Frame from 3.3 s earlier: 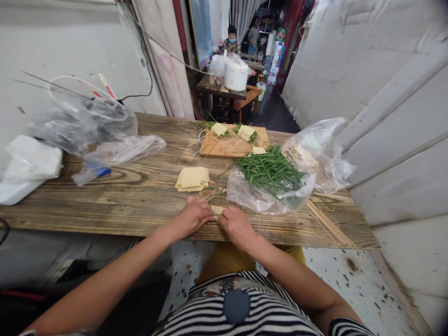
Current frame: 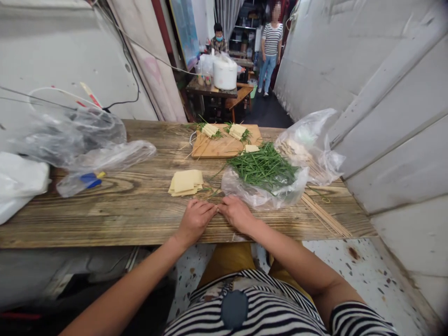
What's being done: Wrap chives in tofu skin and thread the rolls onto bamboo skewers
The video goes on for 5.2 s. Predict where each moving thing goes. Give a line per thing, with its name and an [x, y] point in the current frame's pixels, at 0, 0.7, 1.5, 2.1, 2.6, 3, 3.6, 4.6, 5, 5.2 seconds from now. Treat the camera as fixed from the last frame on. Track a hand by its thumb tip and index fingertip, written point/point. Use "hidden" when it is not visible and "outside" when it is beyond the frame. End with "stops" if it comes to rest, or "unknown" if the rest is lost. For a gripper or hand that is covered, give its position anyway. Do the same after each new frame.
bamboo skewer: hidden hidden hidden [241, 234] [239, 230] [239, 229] [239, 227] [231, 220] [231, 212] [232, 212]
right hand: [218, 210]/[222, 213] [313, 215]/[314, 219] [355, 232]/[348, 228] [273, 266]/[259, 251] [270, 262]/[256, 247] [268, 261]/[254, 246] [265, 255]/[254, 244] [251, 240]/[241, 228] [244, 226]/[240, 218] [244, 223]/[243, 222]

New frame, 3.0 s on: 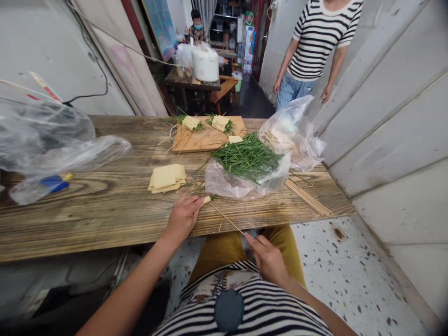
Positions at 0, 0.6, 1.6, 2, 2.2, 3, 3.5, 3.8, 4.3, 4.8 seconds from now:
tofu skin chive roll: [206, 200] [206, 200] [206, 200] [207, 197] [207, 199] [237, 194] stops
bamboo skewer: [227, 219] [227, 218] [219, 211] [219, 204] [220, 204] [262, 197] [269, 199] stops
square tofu skin sheet: hidden hidden hidden hidden hidden hidden [168, 175] [168, 175] [194, 201] [191, 201]
left hand: [202, 204]/[207, 201] [202, 204]/[207, 202] [201, 204]/[208, 201] [203, 204]/[207, 201] [203, 205]/[206, 201] [212, 205]/[216, 199] [166, 186]/[170, 181] [160, 181]/[164, 179] [183, 215]/[198, 210] [182, 205]/[190, 193]
right hand: [255, 246]/[241, 233] [252, 241]/[241, 231] [238, 228]/[228, 218] [231, 215]/[226, 208] [230, 213]/[230, 212] [270, 199]/[266, 201] [253, 152]/[254, 150] [256, 145]/[258, 148] [257, 162]/[254, 150] [267, 146]/[267, 148]

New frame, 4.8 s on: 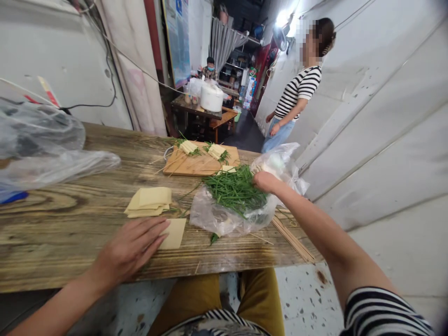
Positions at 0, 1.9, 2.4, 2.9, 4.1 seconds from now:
small bunch of chives: hidden hidden [249, 178] [265, 176] [242, 179]
left hand: [161, 239]/[174, 226] [222, 164]/[225, 163] [248, 178]/[249, 175] [227, 189]/[224, 190] [246, 168]/[243, 177]

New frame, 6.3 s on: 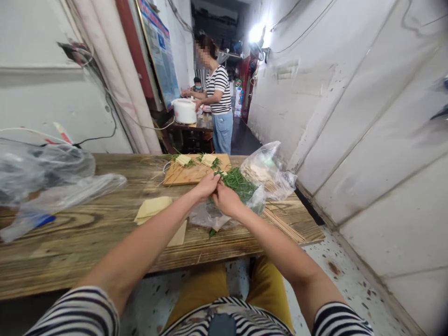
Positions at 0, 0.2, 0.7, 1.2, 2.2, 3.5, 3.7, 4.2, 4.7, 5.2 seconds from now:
small bunch of chives: [216, 185] [201, 195] [167, 226] [174, 233] [174, 236] hidden hidden hidden hidden hidden
left hand: [225, 175]/[220, 181] [208, 195]/[199, 196] [166, 228]/[166, 235] [169, 235]/[175, 236] [168, 240]/[174, 238] [168, 243]/[176, 238] [166, 241]/[173, 237] [165, 243]/[172, 239] [168, 241]/[175, 239] [168, 242]/[173, 237]
right hand: [217, 192]/[217, 188] [204, 196]/[196, 185] [174, 230]/[170, 228] [180, 237]/[176, 234] [175, 245]/[180, 245] [175, 234]/[175, 238] [175, 234]/[175, 238] [176, 233]/[176, 237] [175, 233]/[177, 235] [175, 238]/[180, 240]

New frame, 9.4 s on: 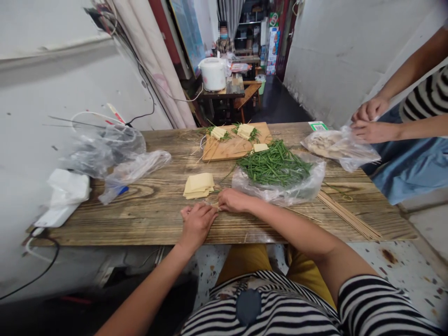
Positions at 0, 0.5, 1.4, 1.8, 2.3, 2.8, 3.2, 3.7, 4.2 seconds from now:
left hand: [217, 212]/[219, 208] [217, 208]/[219, 212] [216, 207]/[218, 207] [213, 204]/[217, 204] [216, 205]/[219, 203] [217, 204]/[219, 199] [219, 202]/[220, 200] [213, 201]/[215, 200] [214, 201]/[217, 199]
right hand: [219, 209]/[222, 210] [218, 209]/[222, 210] [220, 207]/[226, 208] [218, 206]/[223, 207] [223, 204]/[220, 201] [221, 200]/[221, 202] [222, 200]/[224, 201] [226, 200]/[221, 194] [221, 201]/[214, 195]

